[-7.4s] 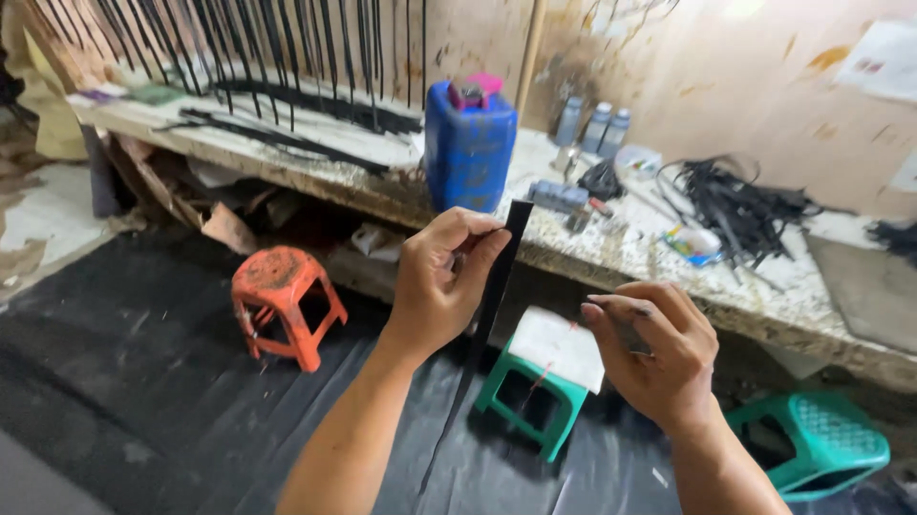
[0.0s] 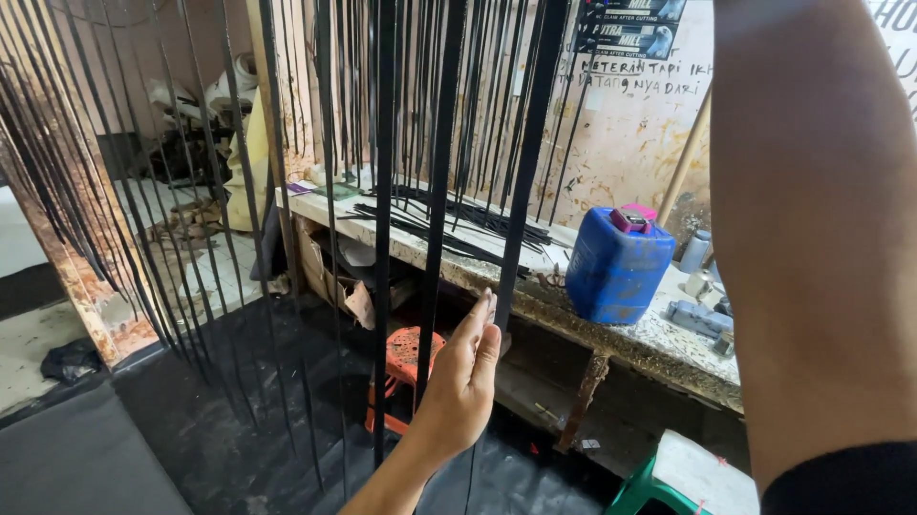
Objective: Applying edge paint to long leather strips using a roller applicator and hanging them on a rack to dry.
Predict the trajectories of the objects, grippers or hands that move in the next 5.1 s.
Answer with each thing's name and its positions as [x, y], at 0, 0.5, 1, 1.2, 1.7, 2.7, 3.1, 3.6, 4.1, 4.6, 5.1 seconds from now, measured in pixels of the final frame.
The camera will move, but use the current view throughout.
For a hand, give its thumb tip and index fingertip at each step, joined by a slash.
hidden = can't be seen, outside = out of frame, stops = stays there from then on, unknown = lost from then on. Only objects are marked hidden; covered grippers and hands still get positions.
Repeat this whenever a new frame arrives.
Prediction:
long black leather strip: [521, 193] [509, 201] [492, 240] [492, 240] hidden hidden hidden hidden hidden hidden hidden
glass mug with blue print: [726, 343] [726, 343] [726, 343] [726, 343] [726, 343] [726, 343] [726, 343] [726, 343] [726, 343] [741, 349] [741, 326]
left hand: [495, 331]/[489, 292] [485, 330]/[477, 294] [487, 378]/[469, 318] [533, 421]/[519, 359] [681, 401]/[670, 373] [680, 296]/[682, 290] [681, 277]/[685, 272] [701, 250]/[705, 245] [699, 223]/[701, 218] stops

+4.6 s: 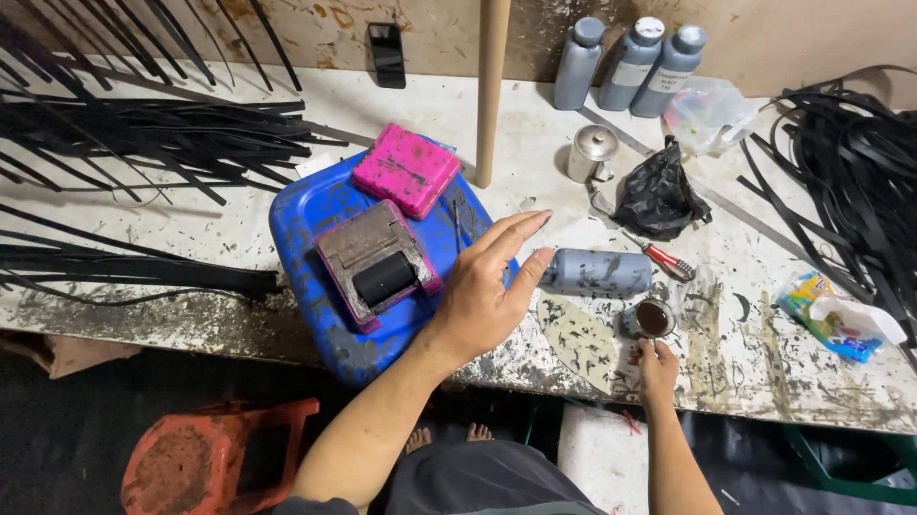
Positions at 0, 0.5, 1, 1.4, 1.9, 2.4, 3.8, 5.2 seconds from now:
glass mug with blue print: [648, 319] [650, 340] [594, 429] outside outside outside outside [585, 374]
left hand: [546, 250]/[551, 213] [543, 252]/[547, 210] [531, 263]/[538, 221] [526, 263]/[533, 222] [524, 261]/[530, 221] [520, 261]/[530, 220] [514, 259]/[522, 218] [504, 256]/[509, 217]
right hand: [642, 340]/[639, 347] [655, 368]/[649, 381] [645, 444]/[653, 476] outside outside outside outside [661, 388]/[665, 413]

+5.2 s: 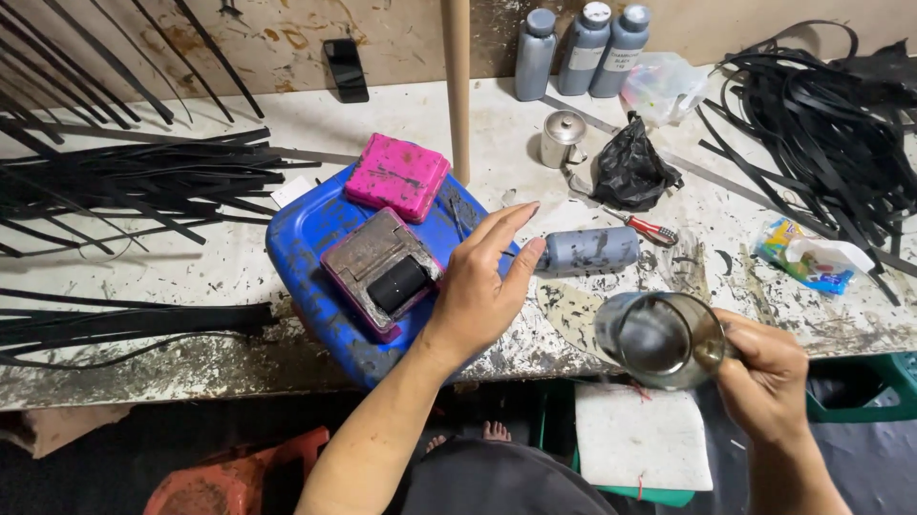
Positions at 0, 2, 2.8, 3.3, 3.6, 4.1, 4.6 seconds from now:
glass mug with blue print: [655, 338] [663, 290] stops
long black leather strip: hidden hidden hidden hidden [181, 322] [143, 320] [129, 326]
left hand: [538, 241]/[534, 204] [354, 283]/[335, 252] [11, 378]/[17, 353] [11, 365]/[17, 342] [76, 337]/[73, 308] [104, 331]/[100, 316] [116, 324]/[111, 311]
right hand: [706, 344]/[714, 366] [557, 370]/[559, 371] [281, 352]/[286, 341] [260, 330]/[265, 324] [193, 318]/[207, 304] [191, 306]/[207, 295] [159, 344]/[177, 291]

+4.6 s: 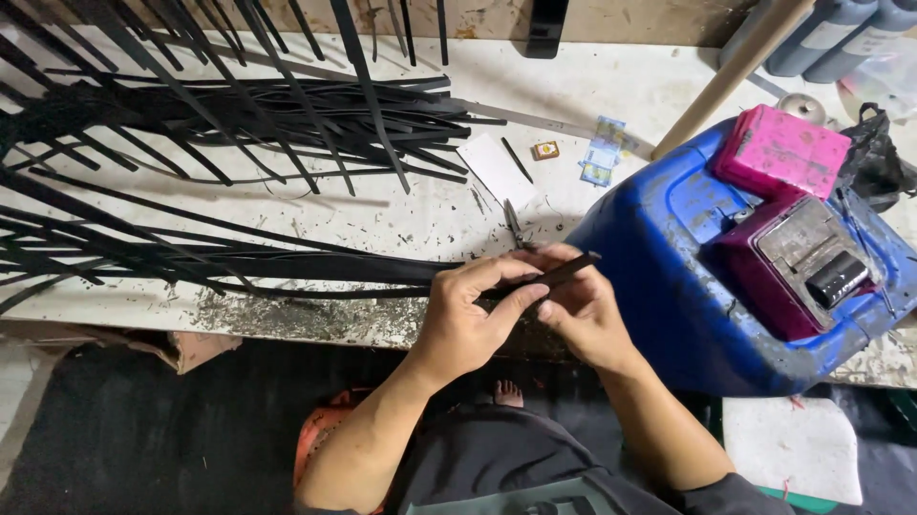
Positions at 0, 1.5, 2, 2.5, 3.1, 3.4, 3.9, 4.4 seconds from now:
long black leather strip: [519, 285] [603, 334] [672, 350] [808, 305] [835, 222] [835, 211] [823, 221] [801, 229]
left hand: [540, 284]/[540, 270] [581, 337]/[581, 315] [632, 327]/[628, 319] [797, 294]/[788, 278] [746, 170]/[746, 164] [774, 170]/[771, 163] [789, 196]/[787, 188] [779, 214]/[789, 211]
right hand: [526, 305]/[537, 252] [628, 359]/[633, 345] [709, 386]/[712, 367] [826, 346]/[832, 322] outside [895, 286]/[903, 269] [867, 264]/[861, 256] [832, 255]/[827, 254]

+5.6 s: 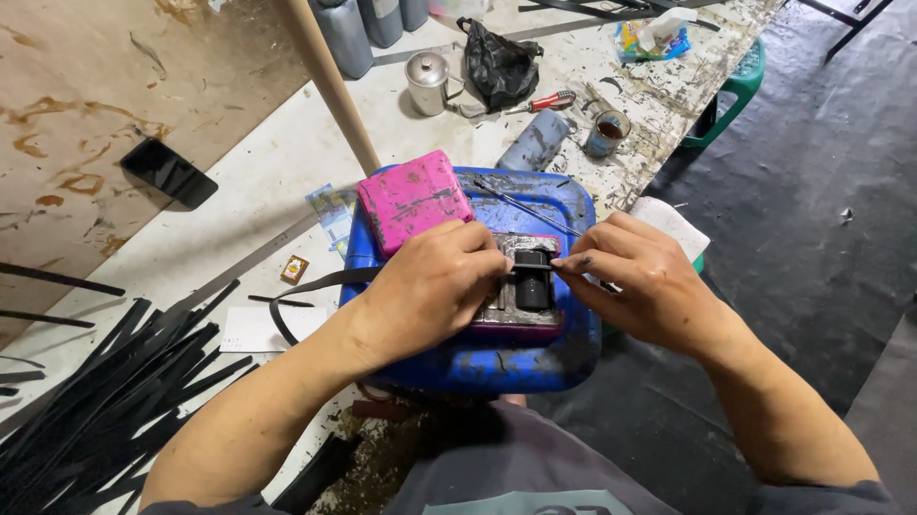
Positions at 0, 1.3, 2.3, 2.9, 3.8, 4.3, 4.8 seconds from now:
long black leather strip: [530, 266] [528, 258] [529, 259] [545, 264] [539, 266] [549, 268] [559, 269]
left hand: [493, 269]/[496, 280] [510, 266]/[517, 272] [507, 264]/[508, 275] [502, 262]/[506, 273] [505, 263]/[516, 268] [504, 261]/[506, 274] [507, 262]/[506, 273]
right hand: [560, 271]/[568, 276] [552, 268]/[547, 261] [552, 258]/[559, 267] [589, 270]/[598, 277] [568, 269]/[591, 279] [595, 272]/[607, 284] [609, 275]/[620, 287]

